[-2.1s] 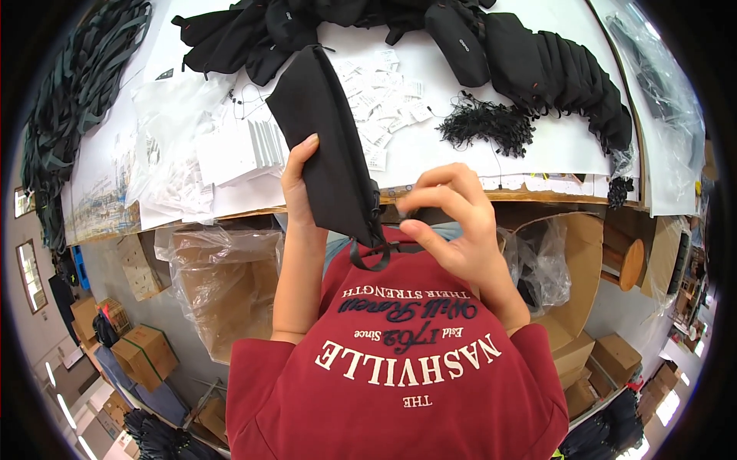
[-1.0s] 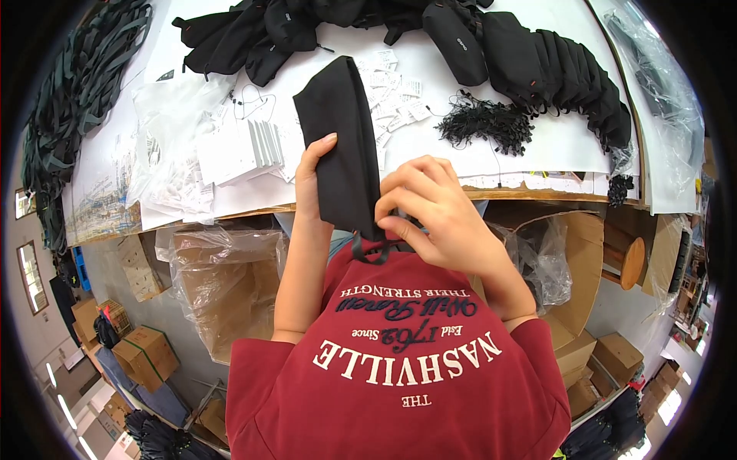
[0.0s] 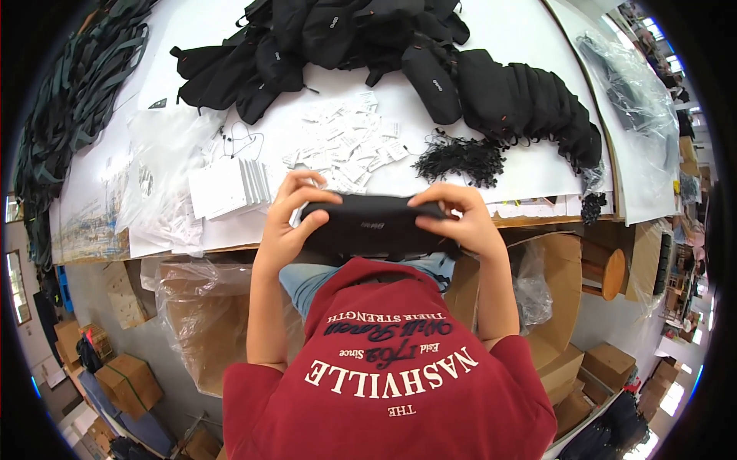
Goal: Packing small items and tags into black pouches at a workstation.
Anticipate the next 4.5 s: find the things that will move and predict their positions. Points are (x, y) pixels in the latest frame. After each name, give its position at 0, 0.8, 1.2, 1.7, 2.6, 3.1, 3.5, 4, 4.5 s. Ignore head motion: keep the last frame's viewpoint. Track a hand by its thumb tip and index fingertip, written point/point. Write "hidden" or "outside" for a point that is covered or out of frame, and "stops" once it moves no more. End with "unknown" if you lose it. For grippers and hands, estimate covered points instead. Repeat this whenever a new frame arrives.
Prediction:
black zippered pouch: (371, 225) (502, 77) stops
black and white hang tag cards: hidden hidden hidden (229, 180) (213, 186) (232, 188) (347, 223) (360, 240) (365, 245)
black tag string fastener: (473, 207) (473, 207) (473, 207) (472, 187) (459, 194) (444, 201) (391, 216) (394, 220) (387, 223)
left hand: (330, 215)/(331, 197) outside outside (274, 252)/(300, 238) (213, 186)/(184, 181) (228, 190)/(218, 187) (368, 226)/(351, 199) (374, 236)/(374, 217) (368, 235)/(372, 224)
right hand: (424, 220)/(419, 200) (513, 111)/(513, 84) (475, 134)/(469, 120) (464, 187)/(472, 185) (457, 203)/(465, 201) (441, 196)/(445, 198) (395, 223)/(401, 220) (400, 225)/(406, 221) (392, 232)/(398, 226)

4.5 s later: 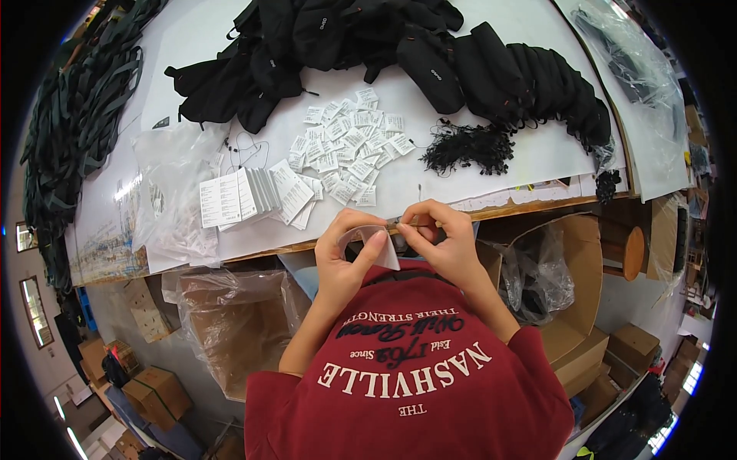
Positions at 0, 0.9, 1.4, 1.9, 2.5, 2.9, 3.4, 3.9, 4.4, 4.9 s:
black and white hang tag cards: (374, 245) (378, 250) (379, 248) (378, 250) (381, 257) (378, 260) (380, 263) (384, 264) (380, 244) (387, 239)
black tag string fastener: (395, 221) (393, 232) (393, 230) (400, 229) (398, 240) (399, 244) (400, 248) (404, 245) (408, 229) (398, 226)
left hand: (378, 235)/(380, 224) (376, 241)/(380, 228) (378, 239)/(381, 228) (389, 244)/(390, 231) (382, 245)/(387, 235) (387, 247)/(387, 245) (392, 256)/(389, 248) (395, 259)/(391, 242) (396, 251)/(389, 234) (387, 242)/(383, 235)
right hand: (402, 230)/(407, 223) (400, 234)/(405, 228) (400, 238)/(403, 232) (401, 247)/(404, 239) (404, 250)/(407, 242) (405, 251)/(407, 243) (404, 254)/(405, 248) (406, 249)/(409, 242) (410, 233)/(418, 227) (401, 232)/(407, 225)

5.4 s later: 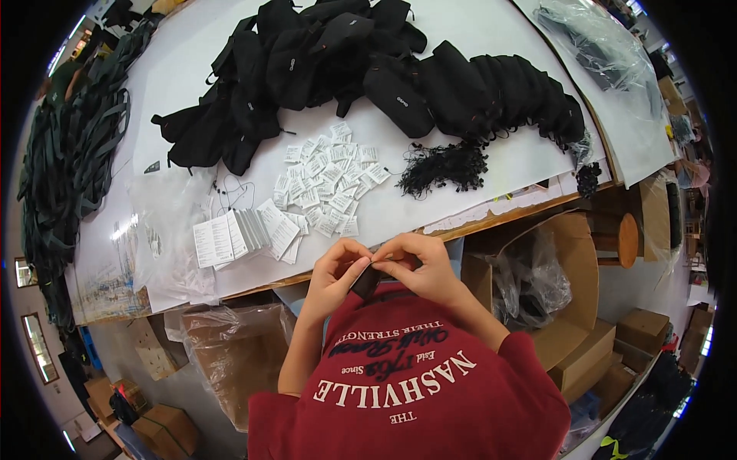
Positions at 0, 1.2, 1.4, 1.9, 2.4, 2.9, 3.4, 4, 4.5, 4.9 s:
black zippered pouch: (398, 101) (383, 160) (378, 177) (375, 180) (374, 187) (375, 193) (370, 193) stops
black and white hang tag cards: (365, 281) (409, 208) (403, 213) (391, 225) (376, 239) (379, 254) (388, 264) stops
black tag string fastener: (372, 262) hidden hidden hidden (374, 227) (369, 241) (367, 245) stops
left hand: (364, 258)/(368, 257) (348, 187)/(356, 165) (355, 217)/(359, 206) (350, 219)/(348, 215) (351, 233)/(350, 233) (361, 245)/(363, 244) (360, 250)/(360, 253) stops
right hand: (378, 264)/(380, 256) (407, 205)/(409, 207) (375, 214)/(378, 212) (376, 222)/(378, 221) (393, 225)/(396, 219) (378, 238)/(378, 232) (376, 241)/(373, 244) stops

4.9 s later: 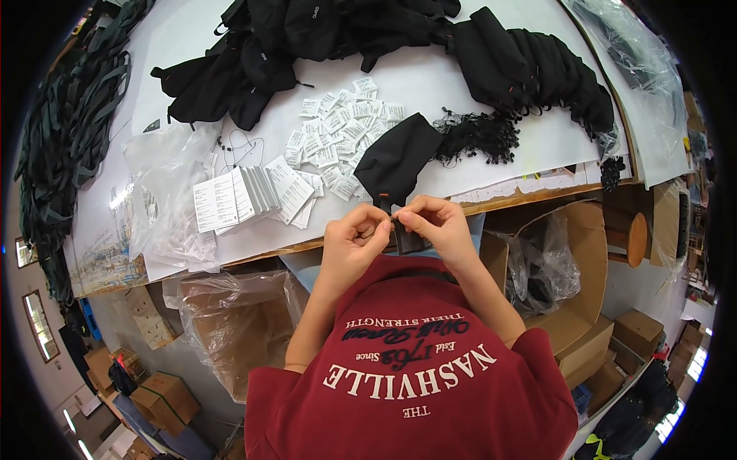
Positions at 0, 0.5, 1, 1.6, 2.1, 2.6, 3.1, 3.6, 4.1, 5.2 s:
black zippered pouch: (396, 159) (397, 160) (402, 160) (411, 186) (427, 193) (425, 220) (412, 246) (407, 246) (399, 249) (387, 250)
black and white hang tag cards: (410, 238) (411, 236) (428, 235) (468, 284) (454, 276) (467, 268) (468, 268) hidden hidden hidden
black tag string fastener: (393, 217) (393, 212) (412, 227) hidden hidden hidden hidden hidden hidden hidden
left hand: (386, 223)/(384, 226) (390, 223)/(385, 224) (407, 237)/(402, 234) (454, 300)/(450, 291) (478, 432)/outside (405, 240)/(419, 227) (395, 273)/(414, 260) (388, 270)/(399, 256) (386, 272)/(395, 258) (378, 276)/(387, 263)
right hand: (402, 216)/(397, 218) (401, 215)/(399, 216) (430, 196)/(421, 186) (431, 180)/(414, 179) (449, 186)/(433, 178) (426, 208)/(436, 210) (417, 225)/(433, 222) (412, 235)/(430, 229) (404, 240)/(420, 236) (417, 257)/(422, 246)

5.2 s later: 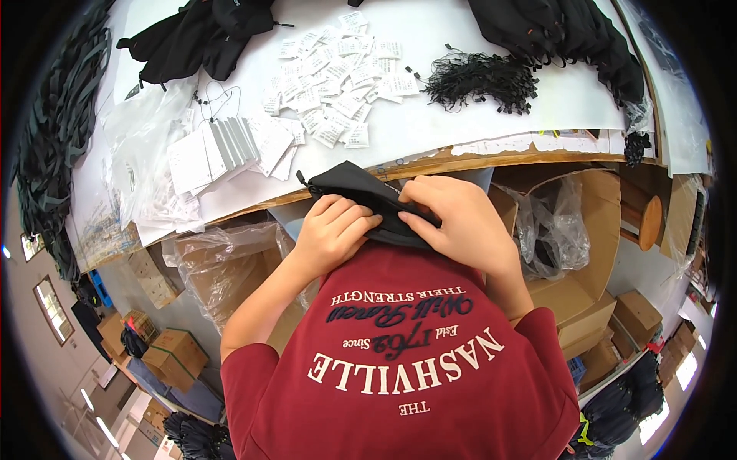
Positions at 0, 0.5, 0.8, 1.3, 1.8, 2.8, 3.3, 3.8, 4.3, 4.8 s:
black zippered pouch: (374, 205) (372, 202) (372, 199) (367, 197) (388, 209) (385, 210) (402, 207) (402, 200) (387, 204) (391, 210)
black and white hang tag cards: hidden hidden hidden hidden (435, 210) (490, 96) (467, 91) hidden hidden hidden
left hand: (365, 233)/(374, 219) (360, 229)/(370, 217) (363, 226)/(370, 211) (357, 228)/(371, 215) (373, 233)/(386, 213) (374, 245)/(367, 230) (389, 240)/(382, 224) (396, 217)/(395, 204) (373, 191)/(371, 185) (381, 227)/(376, 212)
right hand: (408, 216)/(413, 203) (405, 220)/(405, 205) (405, 222)/(404, 207) (403, 221)/(404, 205) (404, 191)/(391, 175) (497, 107)/(487, 124) (466, 102)/(466, 124) (409, 200)/(417, 191) (406, 227)/(411, 205) (415, 225)/(423, 211)

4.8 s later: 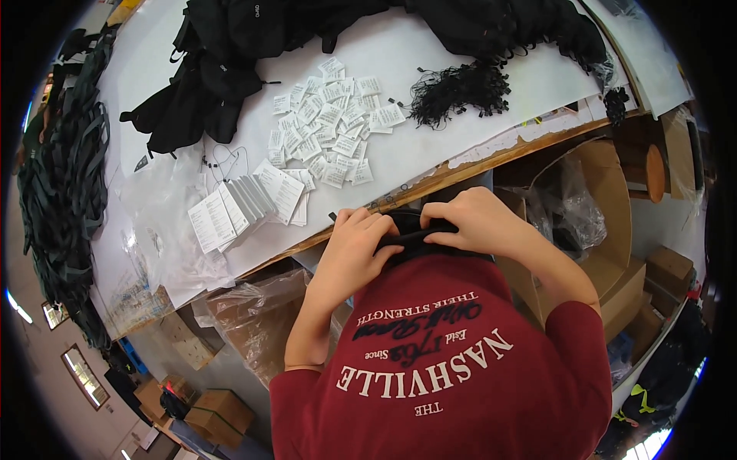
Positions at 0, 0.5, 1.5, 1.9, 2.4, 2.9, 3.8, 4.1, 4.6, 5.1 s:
black zippered pouch: (405, 233) (395, 229) (380, 219) (366, 205) (323, 230) (325, 225) (358, 222) (359, 226) (313, 206) (321, 179)
black and white hang tag cards: hidden (397, 226) (380, 214) (374, 203) (328, 223) hidden hidden hidden hidden hidden
small white desiccant packet: (334, 176) (334, 176) (359, 198) hidden hidden hidden hidden hidden hidden hidden
left hand: (399, 251)/(392, 238) (341, 184)/(325, 175) (353, 203)/(353, 194) (327, 210)/(296, 186) (330, 252)/(338, 202) (315, 231)/(328, 202) (351, 209)/(352, 180) (357, 213)/(358, 186) (291, 178)/(317, 181) (294, 181)/(314, 167)
right hand: (429, 242)/(435, 227) (428, 243)/(433, 230) (412, 231)/(417, 222) (407, 225)/(407, 216) (382, 239)/(361, 222) (376, 240)/(358, 223) (377, 195)/(364, 173) (363, 169)/(358, 151) (368, 254)/(367, 244) (380, 225)/(368, 201)

